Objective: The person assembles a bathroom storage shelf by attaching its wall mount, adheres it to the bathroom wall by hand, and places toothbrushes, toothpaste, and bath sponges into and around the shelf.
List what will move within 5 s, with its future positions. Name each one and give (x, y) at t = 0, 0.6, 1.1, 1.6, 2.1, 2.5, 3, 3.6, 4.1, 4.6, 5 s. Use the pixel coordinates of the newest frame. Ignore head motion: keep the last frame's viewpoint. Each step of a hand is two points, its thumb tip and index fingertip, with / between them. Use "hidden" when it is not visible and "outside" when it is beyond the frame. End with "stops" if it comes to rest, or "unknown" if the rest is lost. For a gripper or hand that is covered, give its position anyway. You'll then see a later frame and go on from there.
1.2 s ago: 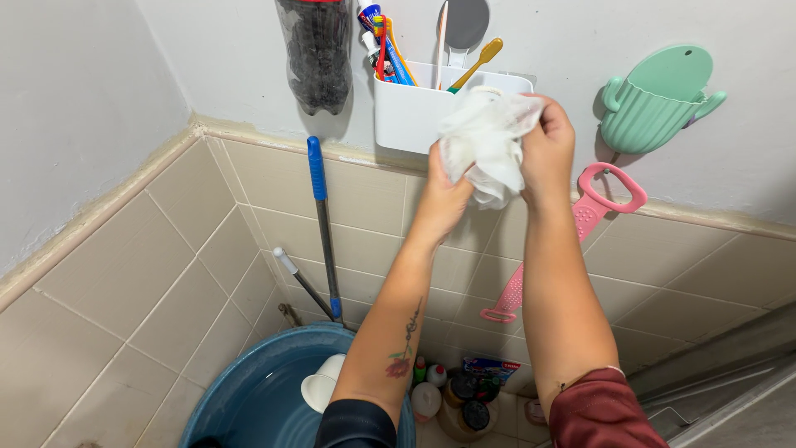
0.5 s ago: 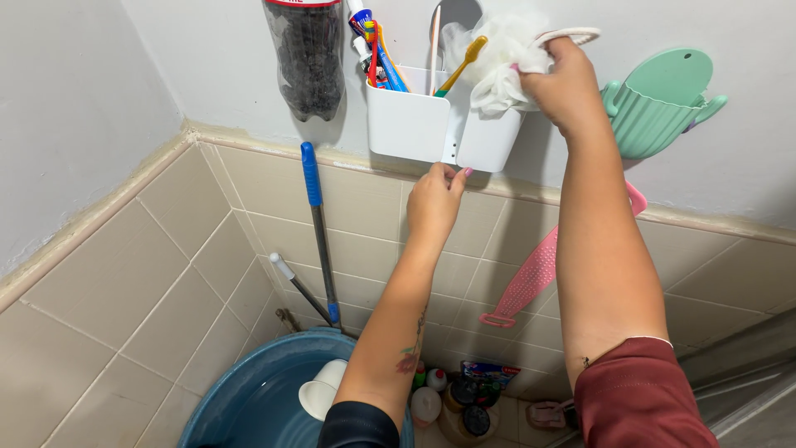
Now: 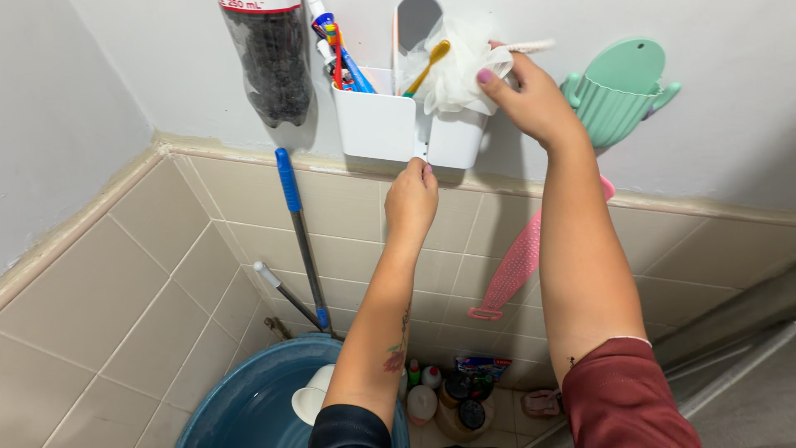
white mesh bath sponge: (463, 68) (468, 67) (457, 61) (444, 71) (458, 70) stops
pink silicone back scrubber: (524, 255) (524, 255) (524, 255) (524, 255) (524, 255) (570, 201) (585, 187) (497, 209) (474, 264) (542, 212) (520, 278)
small purple hair tie: (650, 112) (641, 118) (672, 91) (675, 131) (598, 227) hidden hidden hidden hidden hidden hidden
left hand: (428, 168)/(426, 172) (537, 151)/(541, 139) (497, 116)/(490, 61) (496, 105)/(469, 96) (543, 140)/(523, 112) (526, 184)/(517, 186) (540, 177)/(536, 172) (486, 186)/(478, 193) (468, 217)/(465, 216) (434, 222)/(431, 221) (475, 217)/(471, 215)
right hand: (480, 74)/(488, 45) (635, 122)/(638, 118) (677, 91)/(673, 95) (682, 138)/(680, 148) (595, 230)/(612, 210) (597, 181)/(589, 184) (587, 164)/(575, 167) (552, 140)/(627, 135) (459, 283)/(462, 260) (536, 211)/(544, 150) (591, 136)/(654, 135)

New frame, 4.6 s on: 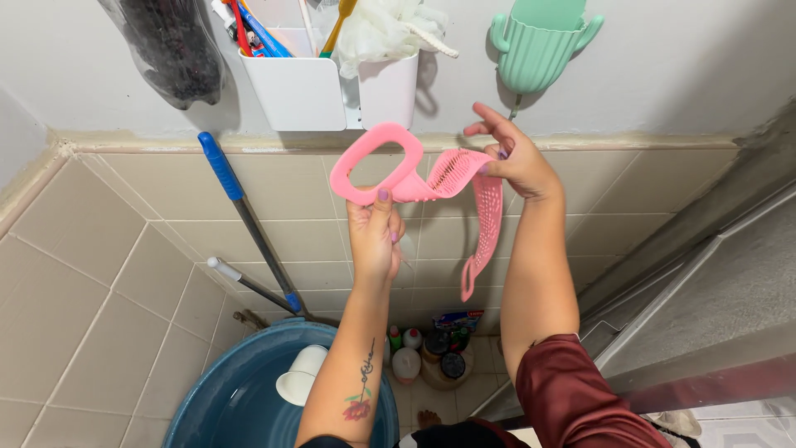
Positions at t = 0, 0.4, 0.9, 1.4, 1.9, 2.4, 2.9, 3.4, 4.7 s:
white mesh bath sponge: (383, 30) (383, 30) (383, 30) (383, 30) outside (480, 121) (470, 94) (482, 126) (482, 126)
pink silicone back scrubber: (466, 168) (449, 235) (454, 211) (454, 194) (410, 207) (418, 228) (434, 219) (439, 210) (537, 129)
left hand: (380, 191)/(378, 191) (422, 181)/(418, 179) (462, 141)/(461, 140) (455, 133)/(457, 131) (417, 128)/(413, 125) (432, 150)/(433, 153) (434, 140)/(439, 142) (441, 126)/(451, 122) (481, 182)/(490, 184)
right hand: (482, 166)/(485, 102) (531, 82)/(590, 75) (525, 135)/(513, 132) (466, 64)/(482, 13) outside (479, 24)/(492, 29) outside (510, 136)/(508, 128) (609, 21)/(622, 9)

